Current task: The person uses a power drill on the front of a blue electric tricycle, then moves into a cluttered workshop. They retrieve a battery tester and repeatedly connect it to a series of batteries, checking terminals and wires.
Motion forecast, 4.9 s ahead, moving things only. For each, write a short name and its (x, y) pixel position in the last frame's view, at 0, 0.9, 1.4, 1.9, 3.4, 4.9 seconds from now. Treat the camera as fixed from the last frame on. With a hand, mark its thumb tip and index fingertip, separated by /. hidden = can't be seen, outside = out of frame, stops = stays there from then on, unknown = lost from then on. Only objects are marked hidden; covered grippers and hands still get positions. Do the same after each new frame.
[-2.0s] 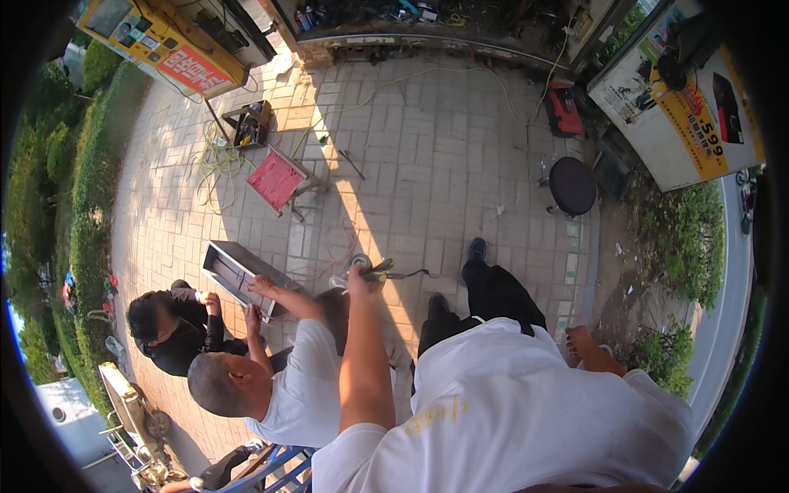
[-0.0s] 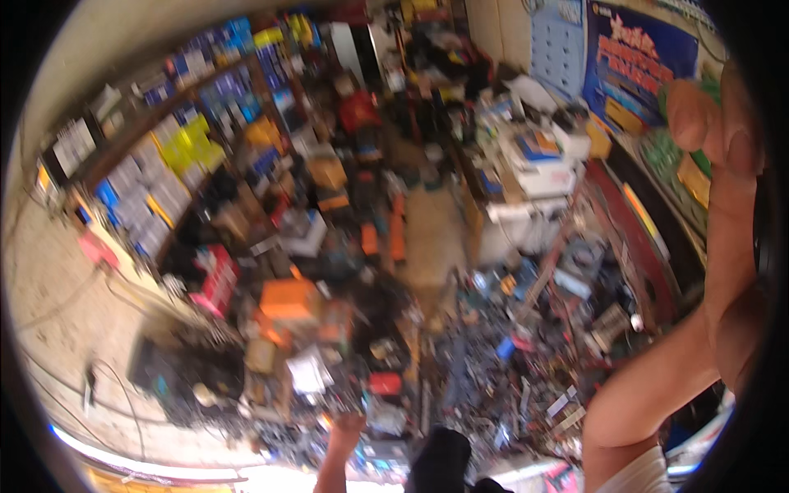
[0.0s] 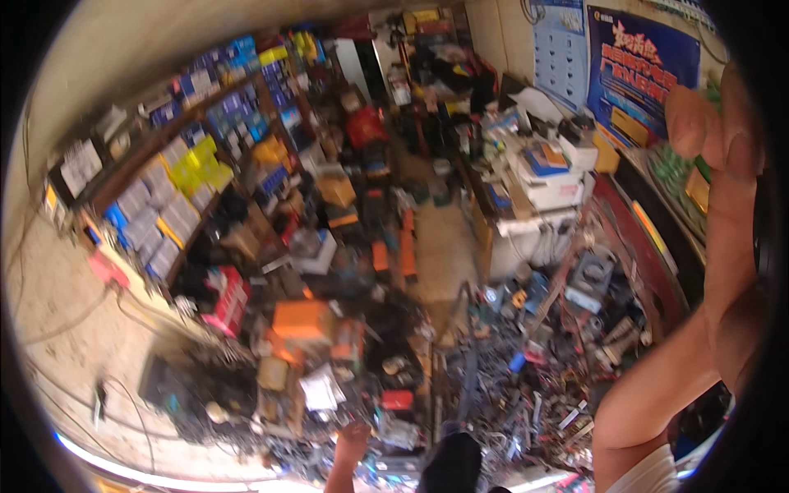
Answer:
brown cardboard box: (334, 190) (334, 190) (334, 190) (333, 189) (370, 186) (370, 186)
flat black and brown box: hidden (344, 217) (344, 217) (344, 217) (353, 213) (414, 232)
left hand: (371, 432)/(365, 427) (328, 349)/(307, 349) (337, 337)/(324, 343) (326, 207)/(328, 219) (333, 221)/(340, 236) (363, 224)/(356, 216)

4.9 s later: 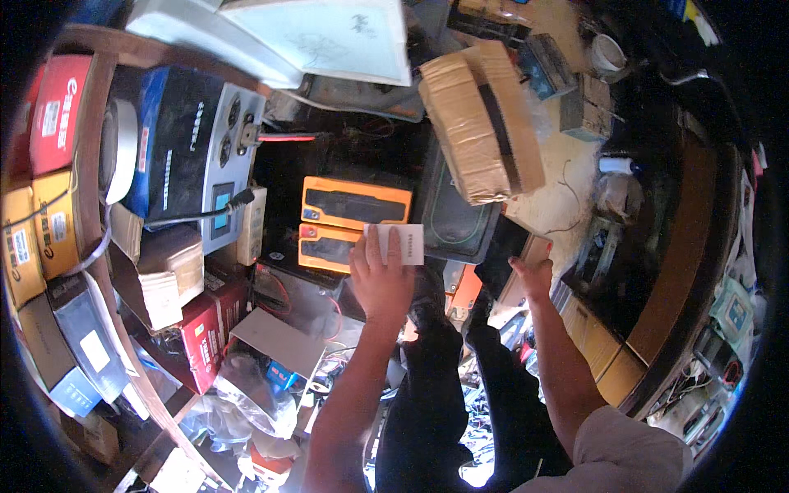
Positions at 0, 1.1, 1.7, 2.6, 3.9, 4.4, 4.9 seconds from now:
flat black and brown box: (513, 260) (497, 242) (480, 271) stops
white paper card: (397, 244) (499, 241) stops
orange-topped black battery: (330, 249) (330, 249) (330, 249) (330, 249) (354, 255) (346, 251) (346, 251)
orange-topped black battery: (356, 205) (356, 205) (356, 205) (356, 205) (348, 189) (372, 153) (370, 151)
left hand: (406, 265)/(391, 231) (468, 284)/(459, 273) (385, 276)/(343, 250) (384, 270)/(357, 245) (323, 220)/(305, 225) (481, 359)/(472, 355) (465, 376)/(462, 372)
right hand: (512, 260)/(535, 259) (502, 256)/(507, 255) (431, 262)/(431, 235) (353, 234)/(336, 200) (349, 218)/(346, 159) (379, 181)/(348, 127) (343, 181)/(347, 124)

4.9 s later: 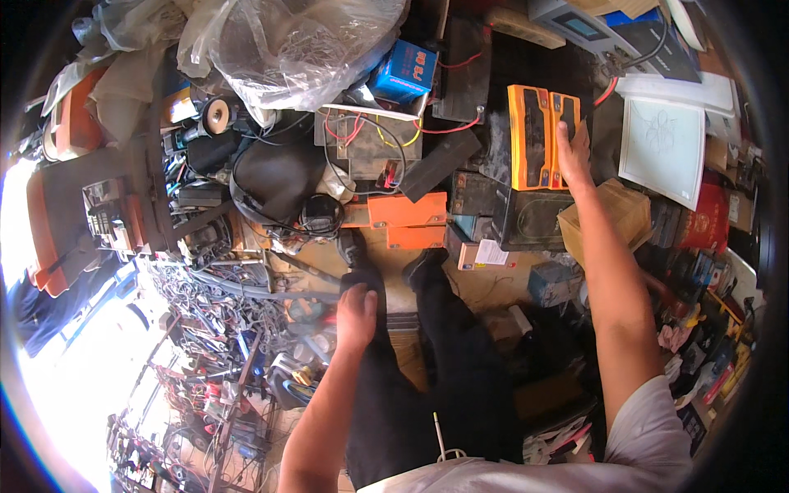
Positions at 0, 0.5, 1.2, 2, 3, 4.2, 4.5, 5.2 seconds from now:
orange-topped black battery: (529, 138) (529, 138) (529, 138) (529, 138) (529, 138) (514, 125) (522, 159) (397, 315)
flat black case: (439, 165) (438, 164) (434, 163) (440, 153) (254, 172) (243, 172) stops
left hand: (371, 293)/(364, 285) (343, 157)/(337, 142) (310, 147)/(315, 133) (322, 232)/(317, 210) (238, 183)/(222, 169) (290, 399)/(277, 388) (317, 442)/(308, 434) (327, 440)/(320, 434)
right hand: (558, 122)/(583, 120) (425, 179)/(441, 152) (364, 205)/(373, 183) (403, 161)/(441, 175) (451, 221)/(467, 218) (489, 161)/(530, 145) (493, 182)/(531, 165) (422, 319)/(444, 258)

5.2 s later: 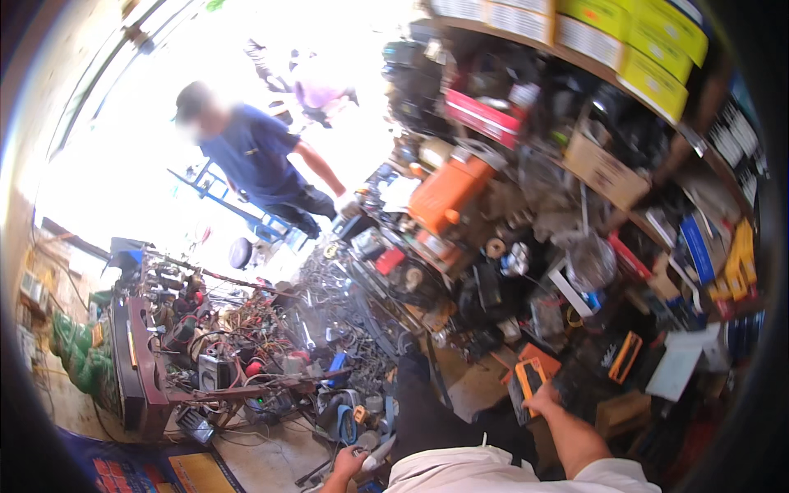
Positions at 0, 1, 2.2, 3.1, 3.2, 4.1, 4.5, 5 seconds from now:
orange-topped black battery: (530, 385) (329, 236) (282, 229) stops
orange-topped black battery: (623, 356) (623, 356) (623, 356) (623, 354) (623, 352) (553, 371) (471, 354) (368, 297)
left hand: (367, 453)/(357, 448) (332, 428)/(335, 431) (349, 328)/(348, 322) (417, 182)/(408, 159) (416, 183)/(406, 160) (447, 197)/(434, 171) (421, 194)/(418, 183) (372, 329)/(391, 337)
right hand: (522, 406)/(550, 384) (329, 257)/(350, 230) (469, 356)/(478, 353) (601, 370)/(622, 375) (599, 367)/(616, 376) (538, 377)/(541, 384) (448, 381)/(477, 383) (369, 322)/(392, 298)

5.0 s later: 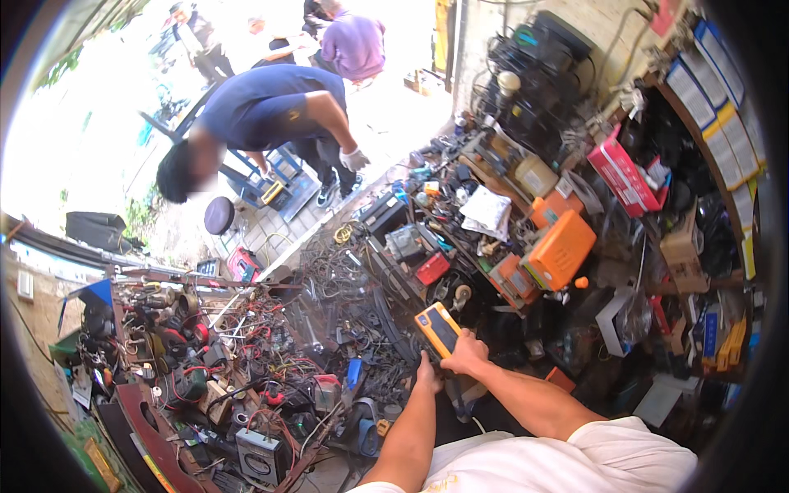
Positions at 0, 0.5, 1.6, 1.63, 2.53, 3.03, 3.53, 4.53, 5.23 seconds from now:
orange-topped black battery: (440, 333) (367, 269) (326, 205) (326, 205) hidden hidden hidden hidden hidden
plastic-wrapped steel pan: (634, 316) (634, 316) (634, 316) (634, 316) (627, 310) (617, 315) (556, 303) (567, 300) (567, 300)
white carton holding a blue box: (615, 323) (615, 323) (615, 323) (615, 323) (615, 327) (591, 335) (523, 321) hidden hidden
left hand: (420, 353)/(436, 359) (360, 311)/(382, 307) (382, 312)/(394, 316) (397, 318)/(407, 326) (608, 290)/(598, 288) (597, 297)/(592, 293) (542, 287)/(534, 284) (617, 340)/(623, 334) (618, 351)/(624, 343)
right hand: (444, 365)/(467, 335) (375, 305)/(399, 273) (438, 353)/(441, 348) (465, 364)/(467, 361) (609, 340)/(603, 340) (583, 357)/(580, 351) (525, 329)/(523, 327) (591, 385)/(588, 385) (605, 364)/(604, 362)

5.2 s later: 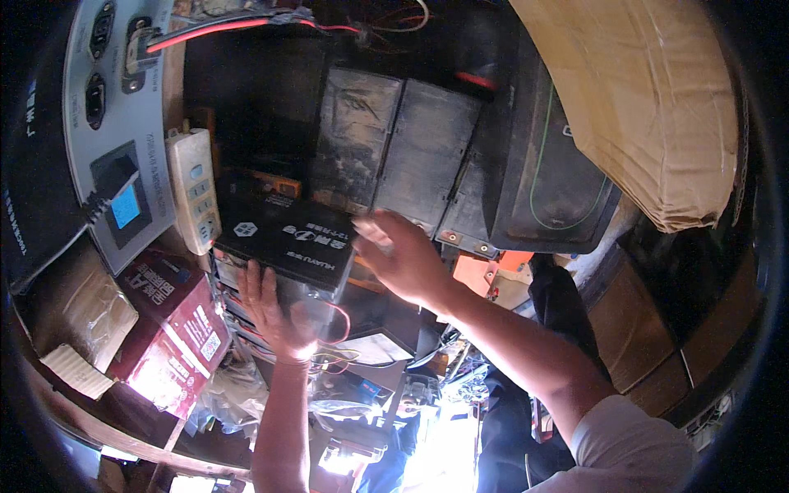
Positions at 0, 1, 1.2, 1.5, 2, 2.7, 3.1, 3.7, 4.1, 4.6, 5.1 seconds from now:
round black motor part: hidden (251, 150) (254, 144) (278, 165) (303, 147) (280, 78) (382, 373) (281, 400) (287, 361) (301, 365) hidden
left hand: (299, 303)/(268, 268) (310, 306)/(280, 270) (310, 307)/(279, 271) (310, 307)/(278, 271) (323, 289)/(287, 256) (332, 286)/(291, 256) (332, 275)/(291, 243) outside outside/(308, 491) outside/(316, 490) (302, 444)/(283, 432)
right hand: (356, 244)/(358, 227) (235, 156)/(247, 149) (253, 146)/(265, 134) (285, 178)/(309, 144) (302, 170)/(327, 146) (281, 114)/(310, 61) (424, 451)/(476, 316) (307, 404)/(284, 395) (292, 366)/(277, 350) (288, 364)/(281, 356) (423, 298)/(425, 273)

